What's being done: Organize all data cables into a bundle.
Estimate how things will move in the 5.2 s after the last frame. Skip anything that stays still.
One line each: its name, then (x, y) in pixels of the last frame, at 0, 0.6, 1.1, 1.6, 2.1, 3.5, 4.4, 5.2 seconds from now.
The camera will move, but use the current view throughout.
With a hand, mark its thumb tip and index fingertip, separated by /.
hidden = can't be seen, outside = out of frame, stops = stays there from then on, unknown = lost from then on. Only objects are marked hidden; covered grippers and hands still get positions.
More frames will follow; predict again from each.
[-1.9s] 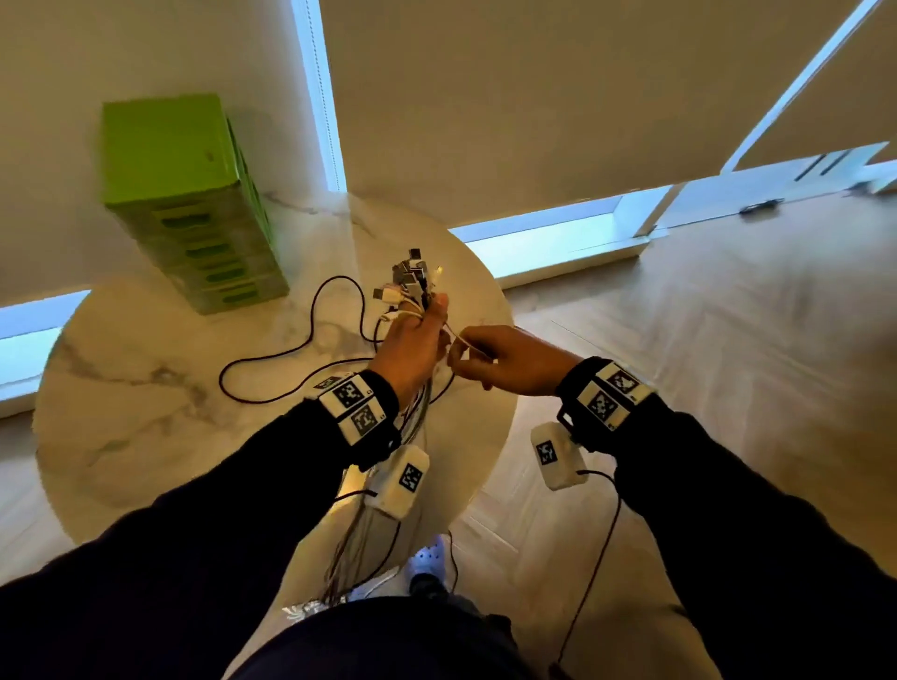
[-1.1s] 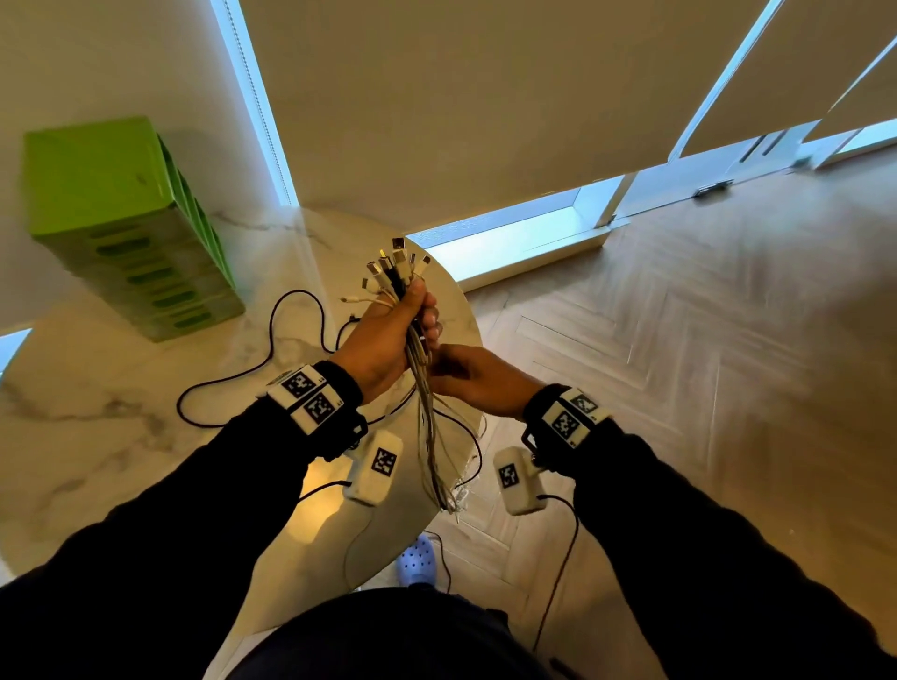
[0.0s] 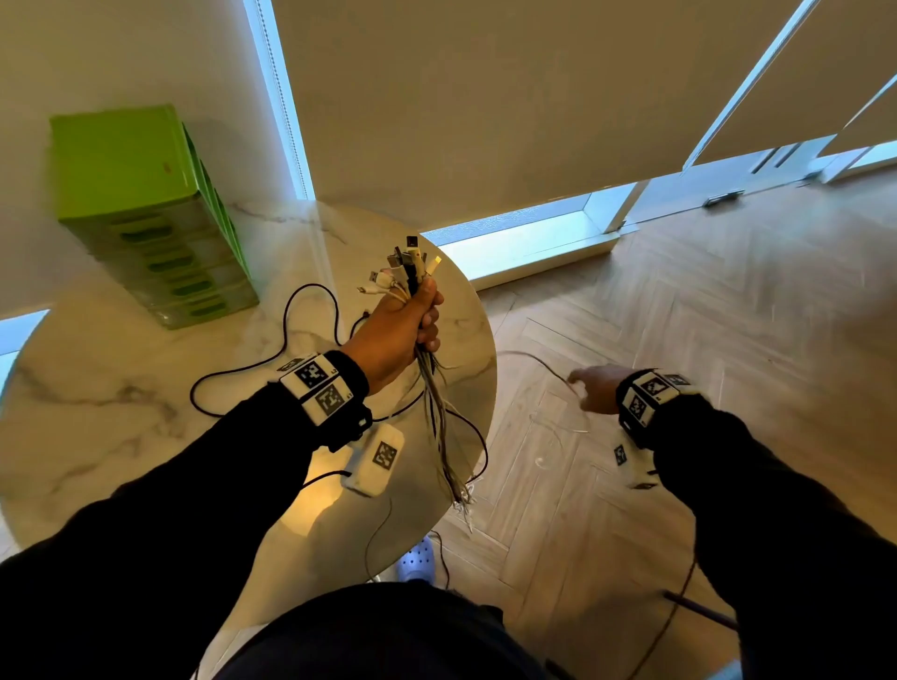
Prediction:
bundle of data cables: (425, 358) (431, 351) (362, 310) (329, 411) (315, 434) (310, 422) (234, 406) (204, 386)
black data cable: (315, 286) (315, 286) (315, 286) (315, 286) (315, 286) (261, 323) (251, 324) (302, 377)
left hand: (428, 280)/(439, 304) (441, 280)/(434, 303) (310, 214)/(314, 235) (297, 346)/(288, 349) (281, 384)/(272, 386) (264, 350)/(276, 378) (183, 312)/(206, 340) (107, 311)/(131, 330)
right hand: (579, 405)/(570, 378) (448, 429)/(459, 439) (415, 414)/(431, 400) (366, 409)/(388, 435) (343, 427)/(351, 421) (299, 394)/(306, 398) (306, 319)/(326, 332) (356, 378)/(380, 389)

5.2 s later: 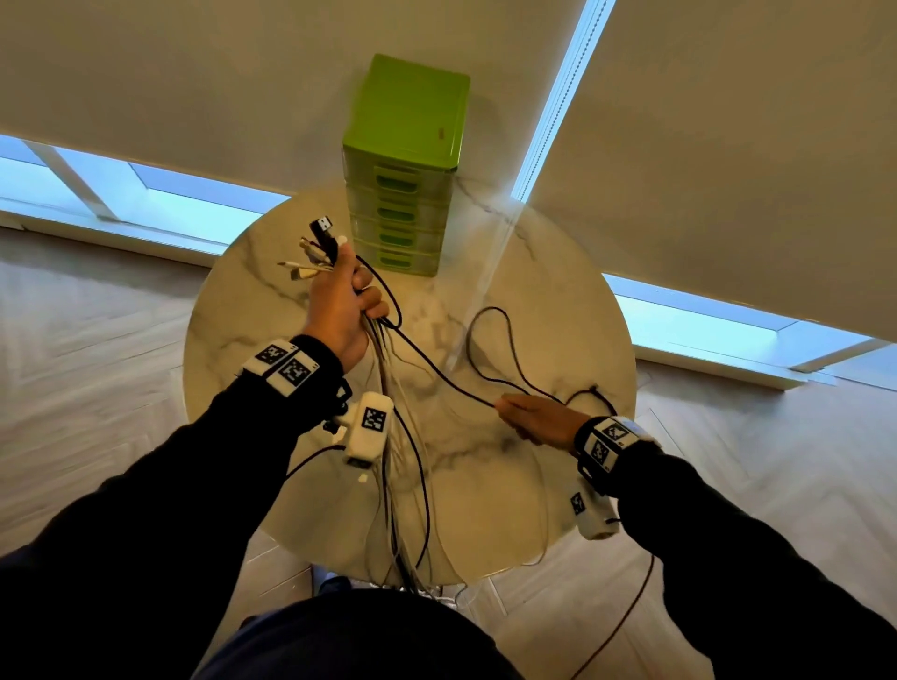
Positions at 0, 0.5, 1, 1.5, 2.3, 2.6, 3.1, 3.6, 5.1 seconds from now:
bundle of data cables: (378, 344) (411, 385) (407, 388) (381, 374) (434, 382) (481, 369) (605, 478) (598, 475) (561, 437)
black data cable: (469, 393) (554, 321) (502, 445) (497, 357) (505, 384) (612, 391) (663, 503) (705, 471) (581, 450)
left hand: (346, 243)/(355, 269) (424, 294)/(432, 324) (392, 303)/(400, 319) (375, 280)/(374, 297) (440, 291)/(438, 303) (495, 278)/(497, 293) (670, 401)/(660, 423) (660, 391)/(643, 414) (598, 354)/(590, 373)
right hand: (494, 403)/(510, 426) (441, 300)/(445, 315) (431, 355)/(439, 371) (529, 357)/(546, 373) (518, 374)/(523, 401) (642, 417)/(651, 446) (634, 505)/(640, 466) (701, 482)/(697, 503) (571, 446)/(575, 457)

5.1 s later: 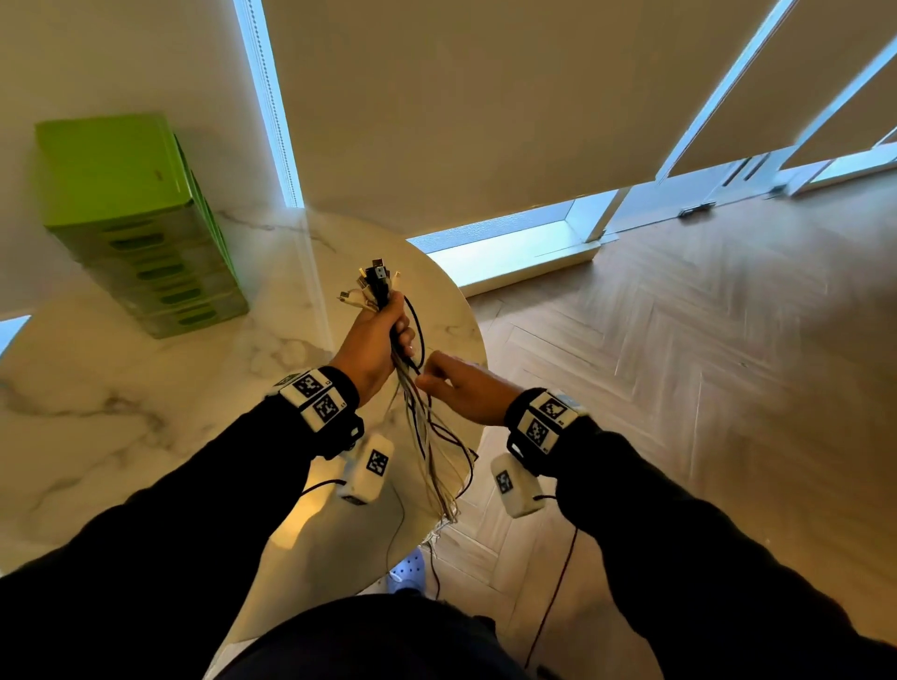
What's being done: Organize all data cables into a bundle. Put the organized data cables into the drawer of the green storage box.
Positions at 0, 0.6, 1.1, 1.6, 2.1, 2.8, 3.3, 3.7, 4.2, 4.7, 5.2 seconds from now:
bundle of data cables: (406, 376) (400, 379) (420, 374) (497, 340) (617, 296) (565, 349) (498, 364) (490, 350) (309, 369) (56, 418) outside
black data cable: (425, 376) (439, 348) hidden hidden hidden hidden hidden hidden hidden hidden hidden
left hand: (398, 296)/(397, 314) (386, 296)/(392, 310) (424, 297)/(419, 316) (517, 302)/(523, 296) (564, 332)/(558, 326) (597, 304)/(621, 316) (525, 287)/(501, 309) (518, 306)/(524, 317) (285, 360)/(340, 347) (129, 500)/(97, 512) outside
right hand: (420, 379)/(431, 385) (437, 349)/(437, 355) (431, 417)/(428, 345) (483, 316)/(490, 338) (589, 309)/(592, 336) (555, 352)/(550, 356) (543, 419)/(567, 425) (455, 395)/(455, 334) (270, 358)/(288, 364) outside outside

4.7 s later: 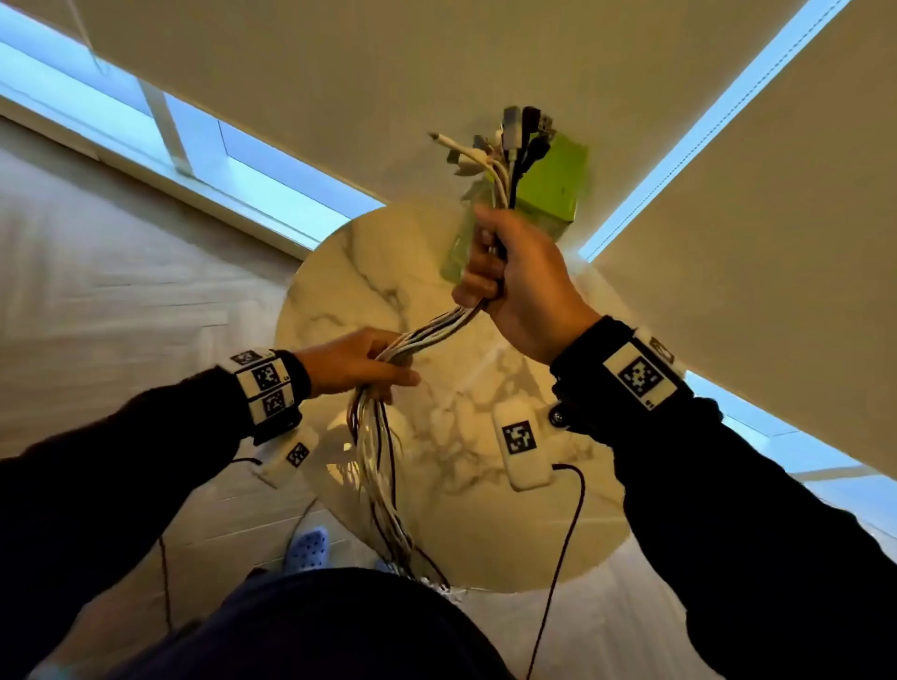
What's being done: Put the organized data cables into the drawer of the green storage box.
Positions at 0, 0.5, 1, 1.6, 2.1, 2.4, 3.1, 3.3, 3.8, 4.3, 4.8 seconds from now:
bundle of data cables: (462, 311) (410, 265) (451, 312) (443, 325) (447, 329) (448, 323) (467, 300) (461, 305) (442, 316) (457, 309) (463, 267)
left hand: (419, 382)/(401, 373) (355, 307)/(331, 311) (391, 318)/(361, 357) (438, 268)/(422, 297) (454, 267)/(439, 238) (446, 257)/(443, 244) (416, 284)/(400, 273) (431, 258)/(431, 262) (442, 270)/(465, 270) (445, 332)/(438, 303) (434, 364)/(415, 371)
right hand: (475, 216)/(497, 247) (397, 171)/(423, 188) (437, 216)/(435, 236) (435, 286)/(407, 296) (427, 332)/(418, 316) (426, 332)/(420, 304) (443, 304)/(445, 294) (424, 311)/(430, 315) (405, 350)/(417, 355) (427, 305)/(410, 317) (429, 249)/(439, 279)

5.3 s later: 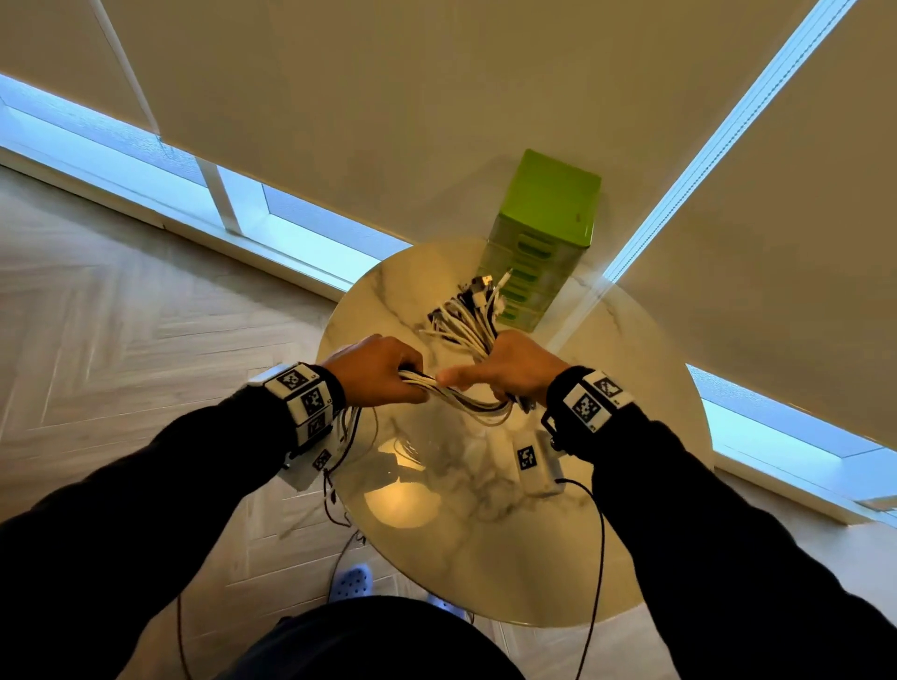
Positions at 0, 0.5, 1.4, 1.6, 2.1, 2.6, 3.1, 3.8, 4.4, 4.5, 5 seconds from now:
bundle of data cables: (474, 353) (458, 359) (468, 343) (477, 340) (516, 304) (543, 290) (508, 326) (504, 358) (532, 345) stops
left hand: (428, 392)/(411, 391) (425, 363)/(424, 355) (449, 296)/(484, 305) (462, 288)/(497, 294) (479, 384)/(474, 383) (470, 323)/(495, 383) (475, 326)/(486, 349) (480, 356)/(475, 382) (488, 337)/(486, 343) (488, 345)/(490, 346) (498, 349)/(462, 301)
right hand: (435, 373)/(484, 395) (457, 394)/(461, 404) (431, 373)/(450, 368) (444, 364)/(442, 341) (485, 320)/(474, 323) (502, 295)/(507, 301) (476, 338)/(476, 345) (470, 392)/(456, 374) (497, 364)/(492, 351) (496, 372)/(488, 359) (500, 374)/(492, 356)

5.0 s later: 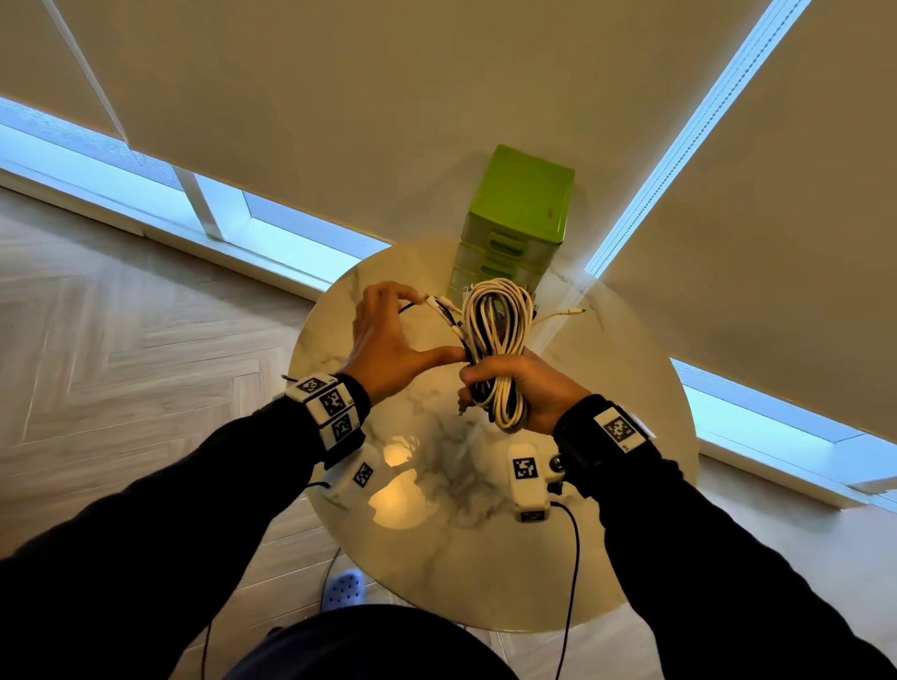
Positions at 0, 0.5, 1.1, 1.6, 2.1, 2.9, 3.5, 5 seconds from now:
bundle of data cables: (495, 348) (482, 352) (504, 338) (515, 335) (480, 362) (498, 344) (507, 343) (516, 342)
left hand: (460, 350)/(423, 303) (430, 289)/(458, 314) (448, 321)/(483, 356) (455, 388)/(428, 402) (434, 289)/(445, 326) (449, 336)/(476, 369) (442, 341)/(435, 340) (476, 338)/(475, 342)
right hand: (463, 377)/(456, 359) (453, 384)/(450, 375) (467, 351)/(464, 358) (488, 362)/(483, 361) (453, 395)/(441, 373) (456, 359)/(459, 356) (466, 343)/(462, 345) (476, 354)/(474, 351)

